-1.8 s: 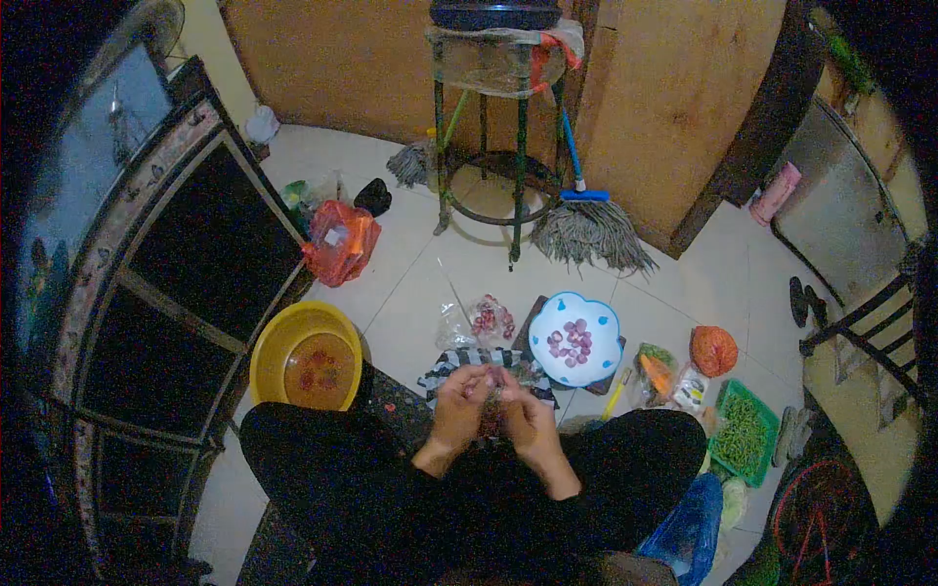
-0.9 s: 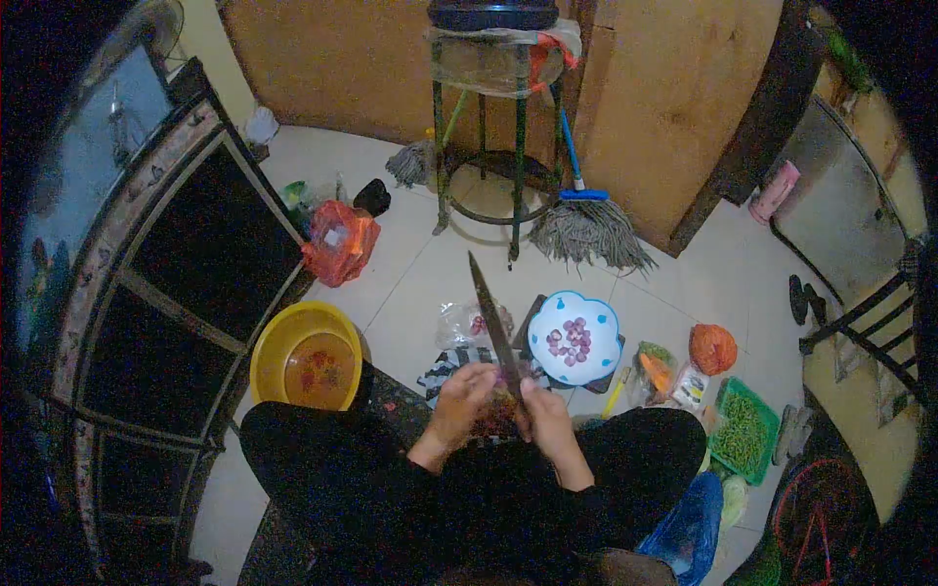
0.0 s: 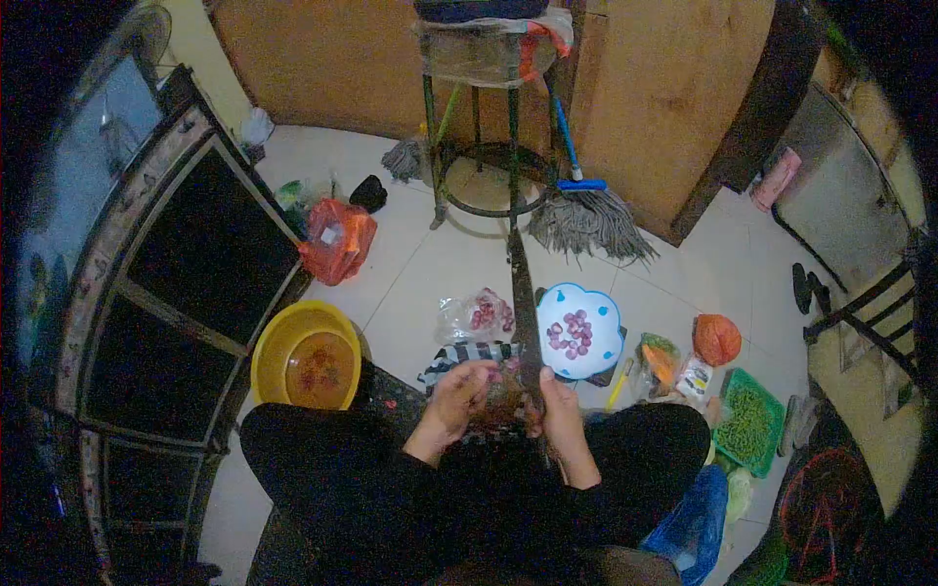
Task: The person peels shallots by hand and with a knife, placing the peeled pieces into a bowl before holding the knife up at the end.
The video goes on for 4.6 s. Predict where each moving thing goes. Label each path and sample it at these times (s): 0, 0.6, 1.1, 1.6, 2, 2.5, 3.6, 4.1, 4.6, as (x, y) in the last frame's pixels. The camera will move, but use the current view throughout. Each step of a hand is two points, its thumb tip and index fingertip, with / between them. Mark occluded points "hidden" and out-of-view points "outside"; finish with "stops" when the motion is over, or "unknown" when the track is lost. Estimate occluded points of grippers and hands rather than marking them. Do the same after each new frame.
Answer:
long kitchen knife: (528, 328) (594, 326) (497, 334) (472, 347) (468, 341) (498, 331) (481, 335) (467, 336) (460, 330)
small purple shallot: hidden hidden (481, 361) (486, 368) (484, 374) (491, 375) (476, 376) stops
left hand: (486, 372)/(497, 367) (524, 335)/(538, 342) (469, 356)/(485, 353) (482, 375)/(485, 363) (487, 380)/(490, 369) (488, 380)/(489, 364) (471, 384)/(473, 366) (470, 381)/(474, 365) (478, 385)/(477, 371)
right hand: (547, 369)/(529, 404) (607, 358)/(588, 396) (521, 383)/(514, 378) (502, 394)/(497, 368) (500, 392)/(498, 368) (520, 378)/(516, 413) (501, 383)/(484, 382) (495, 392)/(484, 383) (497, 390)/(489, 387)

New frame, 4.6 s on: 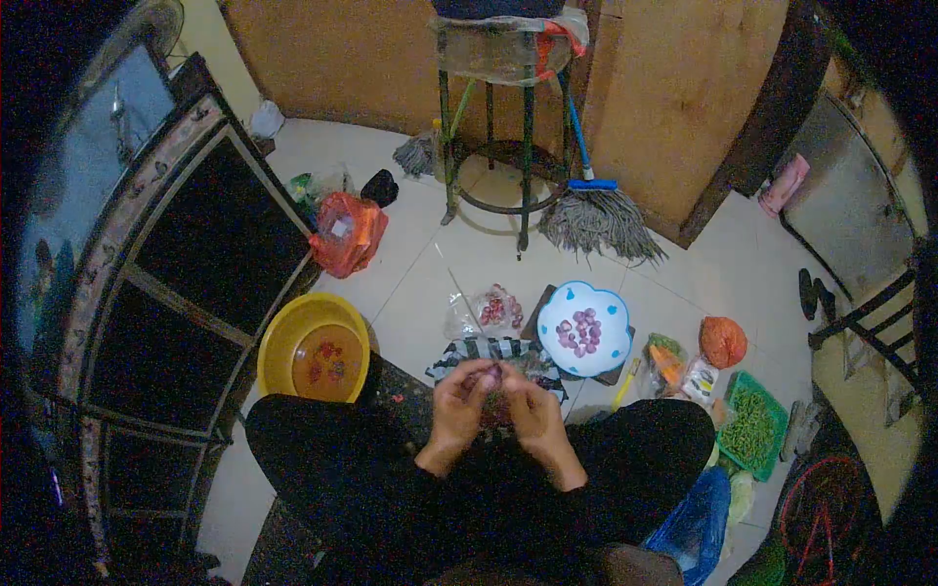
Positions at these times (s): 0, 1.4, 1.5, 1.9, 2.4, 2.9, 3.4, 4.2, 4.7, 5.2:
long kitchen knife: (475, 322) (511, 324) (526, 321) (478, 335) (499, 336) (493, 335) (487, 334) (514, 331) (517, 327) (498, 332)
left hand: (491, 378)/(490, 364) (482, 372)/(486, 355) (478, 372)/(480, 354) (482, 378)/(484, 361) (483, 379)/(488, 361) (487, 380)/(492, 362) (483, 374)/(489, 358) (474, 359)/(481, 350) (522, 339)/(527, 331) (486, 369)/(486, 354)
right hand: (511, 382)/(502, 381) (531, 373)/(518, 402) (542, 368)/(522, 390) (513, 386)/(502, 376) (524, 380)/(511, 370) (519, 381)/(507, 392) (517, 382)/(501, 379) (536, 373)/(524, 398) (542, 377)/(535, 403) (523, 383)/(511, 371)

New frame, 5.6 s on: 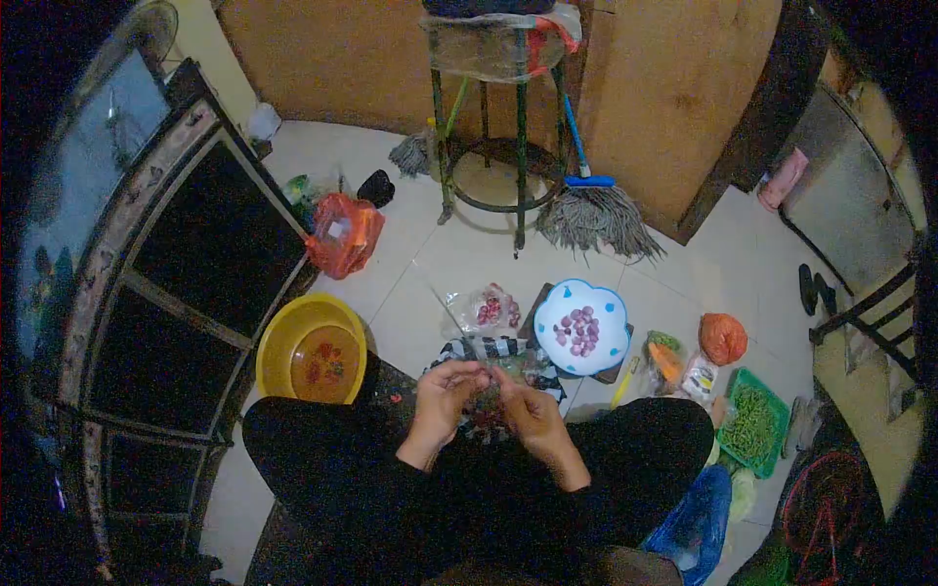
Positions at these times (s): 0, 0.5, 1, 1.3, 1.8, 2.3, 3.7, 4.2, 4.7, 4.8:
long kitchen knife: (463, 335) (489, 332) (495, 329) (496, 330) (488, 334) (469, 336) (483, 337) (488, 335) (504, 331) (500, 331)
left hand: (482, 381)/(481, 368) (482, 375)/(488, 363) (487, 382)/(486, 368) (482, 378)/(487, 363) (465, 369)/(474, 353) (477, 380)/(478, 364) (485, 385)/(490, 370) (487, 383)/(488, 367) stops
right hand: (505, 391)/(498, 377) (514, 380)/(505, 400) (516, 377)/(495, 384) (521, 373)/(506, 404) (515, 382)/(505, 401) (497, 390)/(490, 370) (511, 385)/(501, 394) (515, 384)/(503, 398) (526, 374)/(510, 395) (522, 380)/(511, 391)

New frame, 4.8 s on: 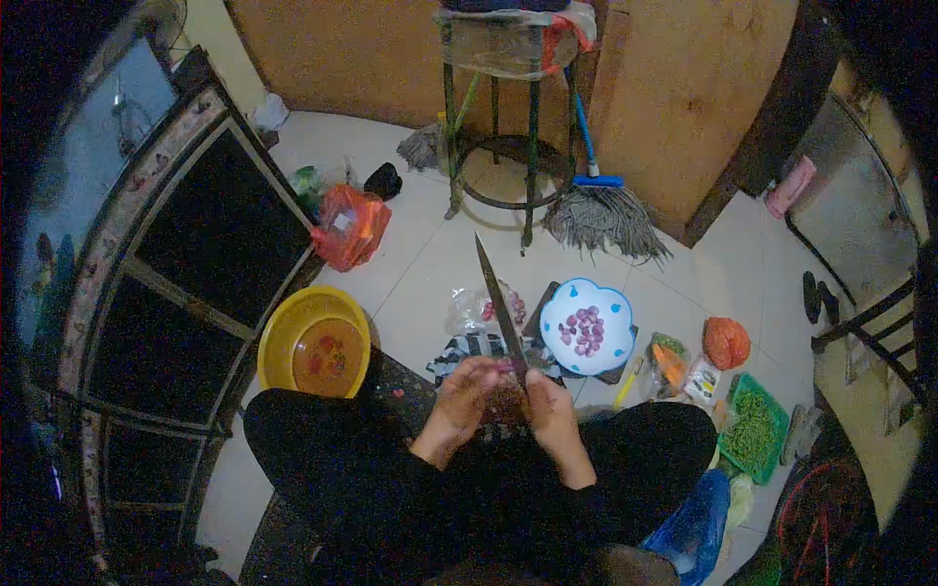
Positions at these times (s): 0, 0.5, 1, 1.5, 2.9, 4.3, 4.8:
long kitchen knife: (509, 328) (522, 325) (486, 331) (499, 329) (551, 316) (539, 311) (542, 318)
small purple shallot: (497, 368) (479, 361) (487, 366) (492, 368) hidden hidden hidden
left hand: (490, 374)/(496, 363) (466, 358)/(474, 349) (484, 367)/(482, 356) (490, 370)/(492, 360) (497, 301)/(496, 305) (507, 314)/(509, 305) (513, 363)/(517, 358)
right hand: (530, 378)/(518, 389) (541, 370)/(529, 394) (513, 375)/(501, 371) (526, 372)/(507, 380) (567, 351)/(551, 368) (548, 352)/(534, 366) (528, 371)/(526, 367)

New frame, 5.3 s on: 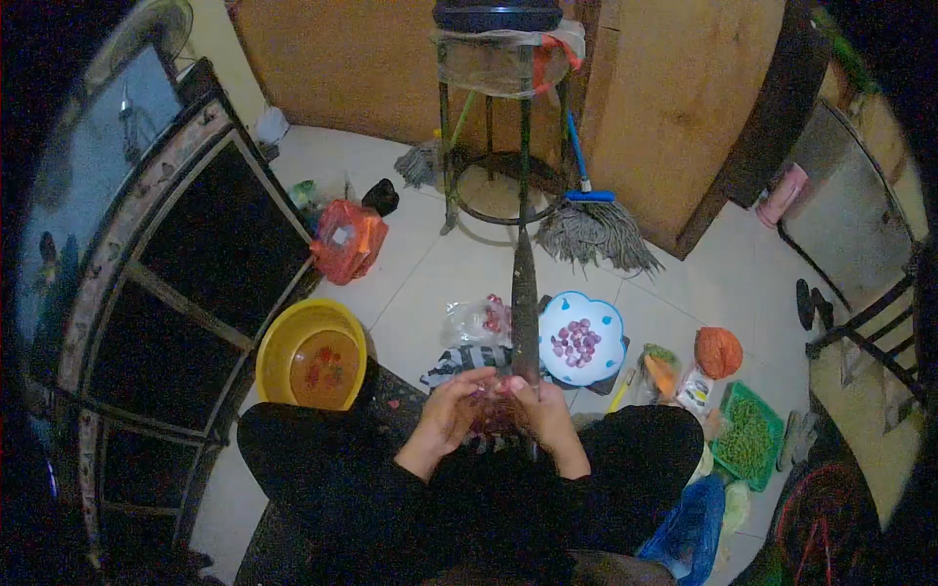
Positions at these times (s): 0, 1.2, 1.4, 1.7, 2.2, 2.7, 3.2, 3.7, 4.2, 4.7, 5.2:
long kitchen knife: (525, 328) (479, 339) (496, 336) (490, 336) (493, 340) (475, 340) (471, 344) (490, 339) (476, 344) (500, 340) (489, 344)
small purple shallot: (498, 385) (481, 379) (481, 382) (481, 378) (473, 375) (476, 378) stops
left hand: (482, 385)/(494, 372) (482, 389)/(481, 374) (475, 388)/(481, 373) (470, 380)/(481, 369) (461, 375)/(469, 360) (474, 385)/(474, 366) (476, 388)/(476, 371) (476, 386)/(484, 374) (474, 383)/(479, 370) (477, 386)/(484, 374) (468, 382)/(479, 371)
right hand: (514, 380)/(504, 390) (501, 391)/(491, 402) (516, 379)/(494, 394) (515, 381)/(498, 402) (518, 383)/(509, 397) (500, 393)/(486, 381) (500, 391)/(489, 412) (513, 377)/(492, 402) (504, 386)/(488, 381) (523, 378)/(515, 415) (515, 383)/(507, 410)

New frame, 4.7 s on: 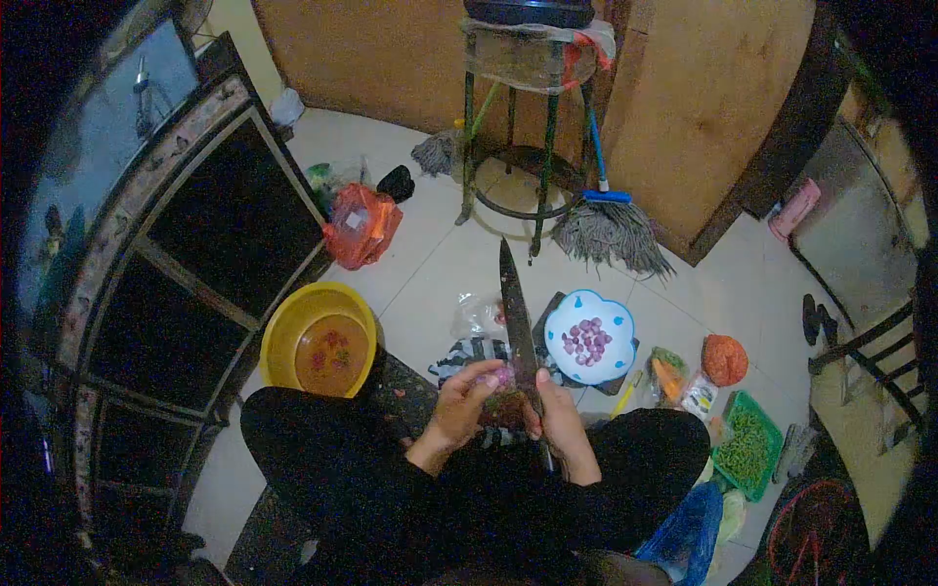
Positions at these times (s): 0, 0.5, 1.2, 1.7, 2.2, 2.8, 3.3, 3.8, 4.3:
long kitchen knife: (520, 334) (508, 338) (524, 328) (495, 338) (503, 332) (501, 334) (523, 331) (556, 327) (534, 342)
left hand: (494, 379)/(501, 368) (486, 375)/(496, 364) (481, 370)/(490, 357) (477, 367)/(479, 357) (484, 371)/(490, 365) (485, 373)/(496, 366) (484, 363)/(495, 356) (554, 346)/(557, 334) (499, 349)/(501, 339)
right hand: (542, 374)/(531, 410) (532, 378)/(522, 405) (546, 372)/(538, 398) (522, 381)/(516, 376) (526, 377)/(505, 389) (523, 379)/(510, 397) (541, 374)/(529, 397) (573, 371)/(558, 395) (550, 377)/(545, 390)

